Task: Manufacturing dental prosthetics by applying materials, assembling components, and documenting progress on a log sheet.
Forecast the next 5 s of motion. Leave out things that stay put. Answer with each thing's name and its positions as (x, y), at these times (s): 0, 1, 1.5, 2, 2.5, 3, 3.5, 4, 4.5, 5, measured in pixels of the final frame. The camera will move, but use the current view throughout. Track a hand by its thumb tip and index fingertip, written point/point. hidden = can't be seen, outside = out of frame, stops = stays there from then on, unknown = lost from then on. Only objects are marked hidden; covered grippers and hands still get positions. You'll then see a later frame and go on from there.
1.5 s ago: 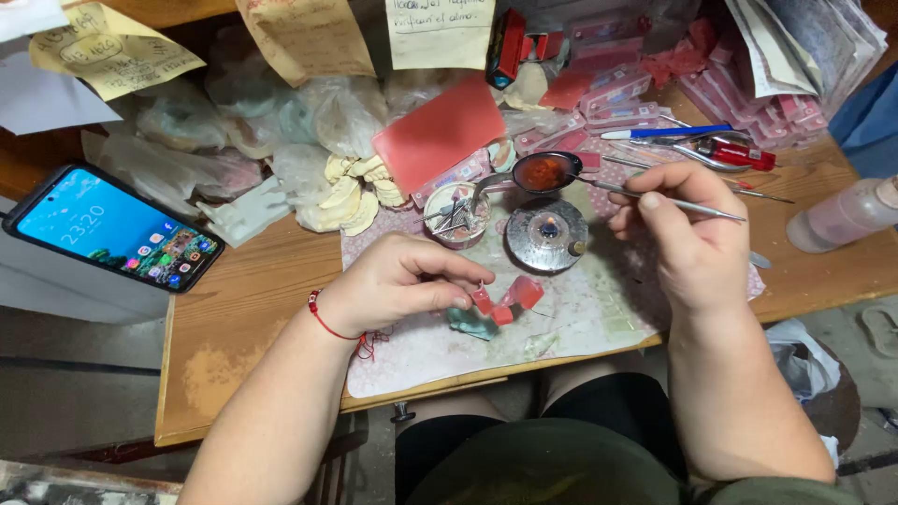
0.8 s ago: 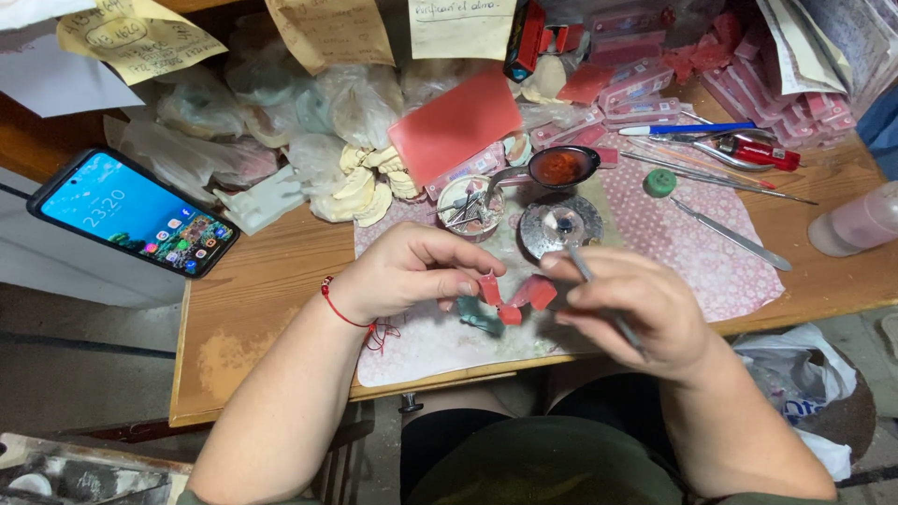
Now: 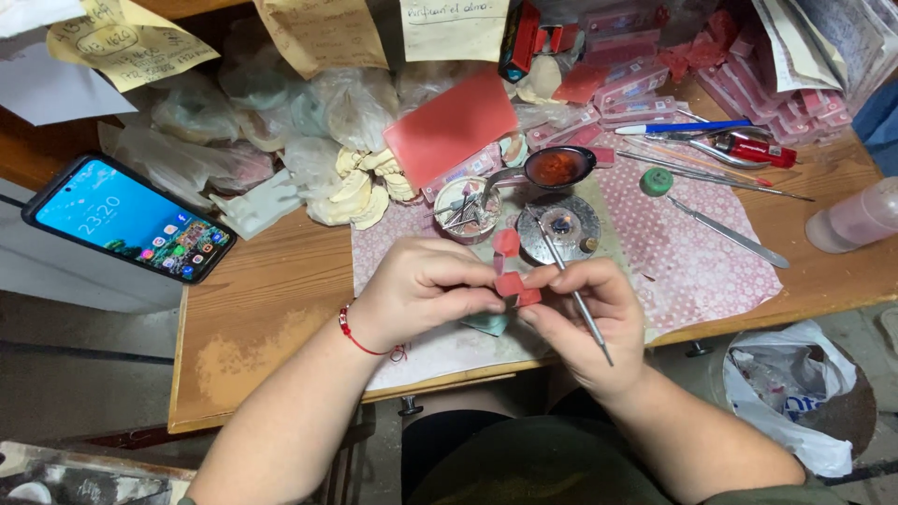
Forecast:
pink wax denture base: (509, 272) (493, 247) (494, 249) (494, 245) (495, 245) (498, 248) (502, 255) stops
metal wax carving tool: (572, 290) (641, 244) (639, 245) (641, 245) (640, 243) (643, 243) (596, 286) stops
left hand: (504, 306)/(510, 287) (484, 265)/(486, 259) (485, 264)/(488, 259) (484, 262)/(487, 257) (483, 262)/(489, 259) (485, 262)/(491, 259) (488, 269)/(493, 267) stops
right hand: (524, 314)/(554, 289) (634, 236)/(621, 228) (638, 237)/(622, 229) (642, 236)/(622, 228) (642, 236)/(623, 227) (643, 236)/(624, 228) (606, 286)/(581, 281) (601, 287)/(578, 283) stops

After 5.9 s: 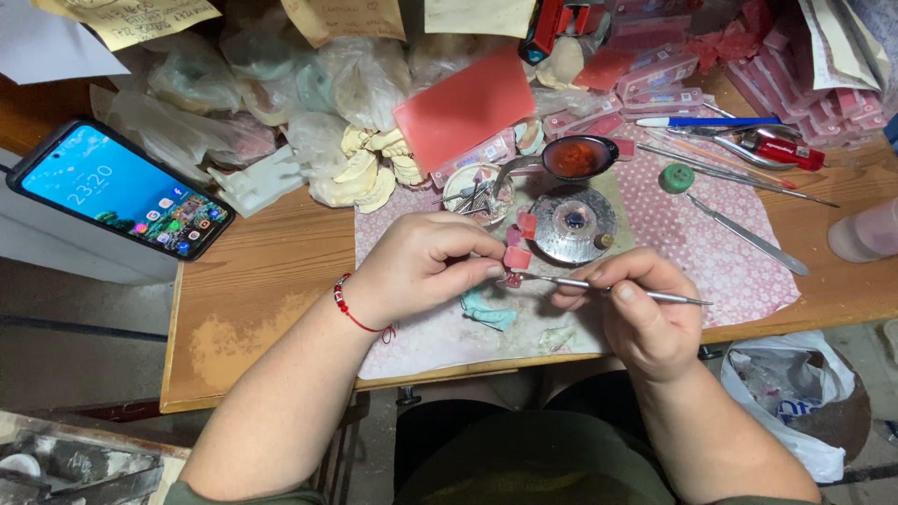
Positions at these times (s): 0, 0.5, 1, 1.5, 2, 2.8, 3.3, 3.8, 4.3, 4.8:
pink wax denture base: (518, 252) (516, 251) (516, 252) (518, 252) (517, 252) (514, 254) (509, 252) (508, 252) (496, 260) (502, 291)
metal wax carving tool: (610, 289) (616, 289) (612, 292) (608, 291) (610, 290) (605, 289) (708, 195) (698, 199) (683, 267) (576, 287)
left hand: (501, 266)/(506, 265) (501, 267)/(504, 264) (499, 267)/(504, 267) (502, 267)/(505, 268) (500, 267)/(505, 266) (500, 267)/(503, 265) (498, 266)/(511, 257) (495, 265)/(507, 255) (487, 259)/(490, 264) (507, 281)/(508, 295)
right hand: (622, 290)/(597, 284) (625, 290)/(600, 282) (613, 294)/(590, 286) (613, 293)/(587, 285) (619, 294)/(595, 286) (614, 291)/(591, 283) (692, 183)/(682, 173) (677, 192)/(671, 183) (670, 266)/(659, 236) (531, 306)/(541, 296)

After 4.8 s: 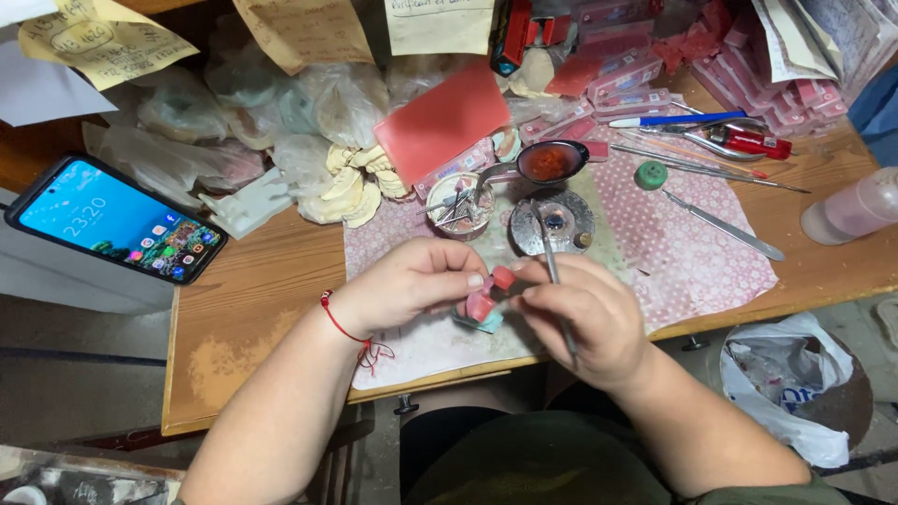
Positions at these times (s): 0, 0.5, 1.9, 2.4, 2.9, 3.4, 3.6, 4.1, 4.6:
pink wax denture base: (485, 292) (503, 291) (480, 269) (481, 269) (481, 269) (481, 269) (483, 271) (484, 271) (489, 278)
metal wax carving tool: (554, 283) (571, 266) (632, 239) (634, 242) (636, 244) (636, 243) (637, 244) (637, 244) (618, 295)
left hand: (490, 282)/(492, 296) (488, 287)/(495, 273) (472, 257)/(481, 250) (469, 252)/(478, 248) (472, 254)/(479, 248) (472, 256)/(478, 254) (472, 257)/(475, 256) (478, 257)/(483, 254) (477, 265)/(482, 262)
right hand: (513, 305)/(521, 294) (518, 287)/(544, 284) (626, 234)/(607, 226) (636, 237)/(610, 229) (637, 239)/(611, 231) (637, 240)/(611, 232) (636, 240)/(613, 232) (636, 239)/(611, 233) (613, 295)/(578, 275)

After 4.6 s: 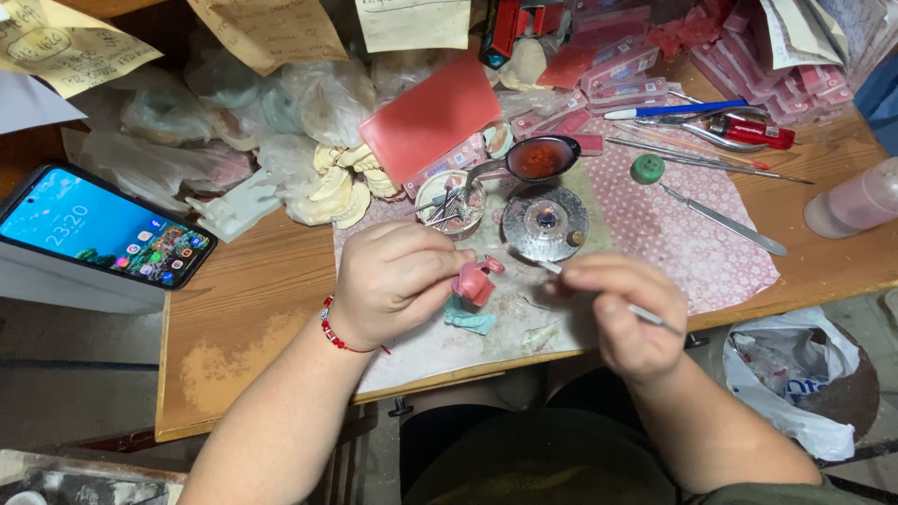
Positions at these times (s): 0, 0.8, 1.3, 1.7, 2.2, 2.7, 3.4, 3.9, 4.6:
pink wax denture base: (476, 282) (477, 284) (476, 283) (476, 283) (474, 286) (472, 288) (467, 283) (465, 279) (461, 300)
metal wax carving tool: (610, 297) (588, 310) (579, 312) (584, 315) (584, 314) (595, 297) (651, 200) (688, 216) (545, 283)
left hand: (463, 270)/(470, 265) (466, 275)/(470, 272) (466, 273)/(470, 270) (464, 272)/(470, 270) (460, 272)/(470, 270) (461, 275)/(469, 271) (457, 272)/(462, 268) (446, 265)/(460, 263) (450, 304)/(457, 278)
right hand: (605, 298)/(569, 276) (585, 318)/(550, 296) (582, 326)/(546, 304) (589, 329)/(551, 308) (588, 333)/(553, 308) (588, 305)/(556, 278) (634, 195)/(622, 186) (677, 212)/(673, 194) (476, 324)/(517, 302)

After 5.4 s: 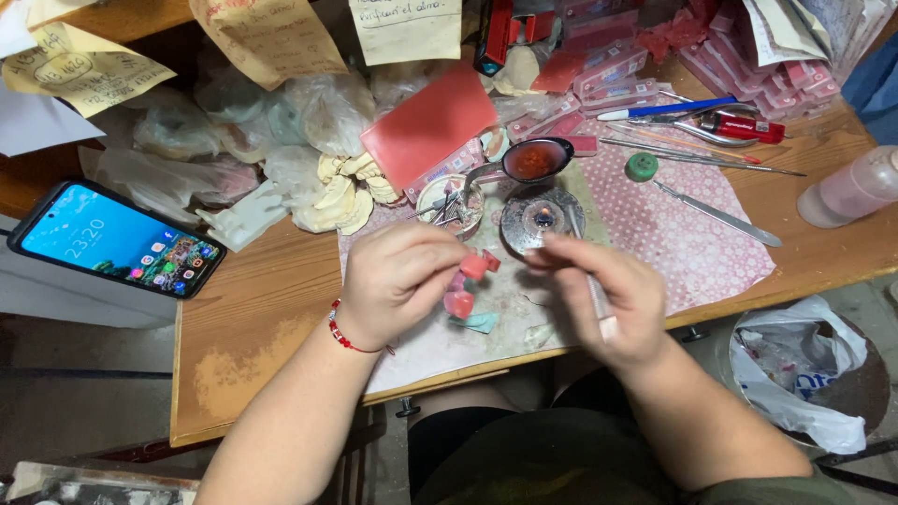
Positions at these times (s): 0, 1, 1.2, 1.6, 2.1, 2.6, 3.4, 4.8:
metal wax carving tool: (588, 269) (634, 184) (632, 183) (632, 233) (577, 270) (582, 264) (572, 275) (578, 281)
right hand: (557, 268)/(543, 247) (641, 176)/(622, 171) (633, 175)/(614, 170) (629, 227)/(611, 222) (578, 273)/(562, 266) (593, 270)/(566, 264) (578, 278)/(553, 272) (584, 287)/(557, 279)

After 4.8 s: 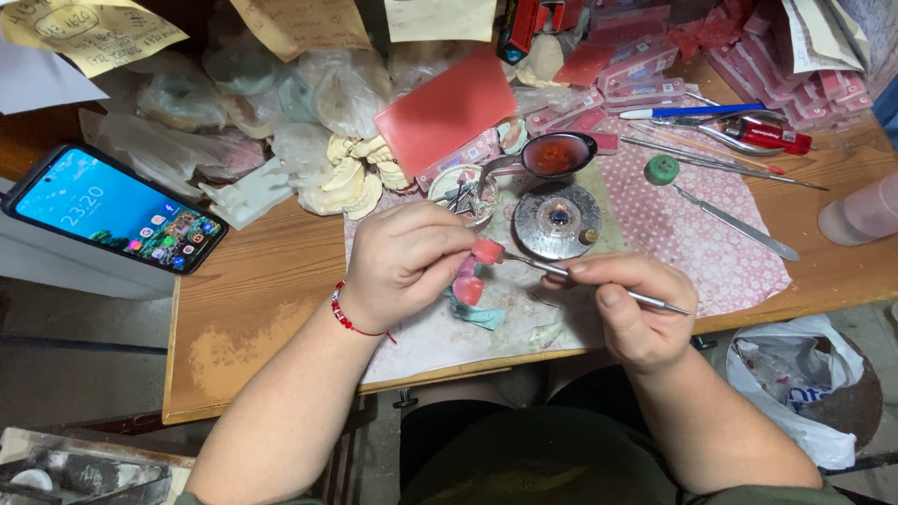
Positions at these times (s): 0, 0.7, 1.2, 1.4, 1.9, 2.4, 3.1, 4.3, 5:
pink wax denture base: (473, 272) (473, 273) (474, 271) (473, 272) (473, 273) (471, 272) (471, 272) (469, 264) (455, 245)
metal wax carving tool: (596, 283) (592, 280) (591, 285) (589, 277) (594, 287) (595, 286) (588, 286) (677, 194) (646, 280)
right hand: (602, 290)/(574, 280) (596, 287)/(571, 274) (597, 292)/(569, 278) (599, 285)/(571, 273) (600, 286)/(574, 272) (608, 292)/(580, 278) (598, 296)/(571, 277) (674, 189)/(670, 184) (646, 283)/(605, 266)

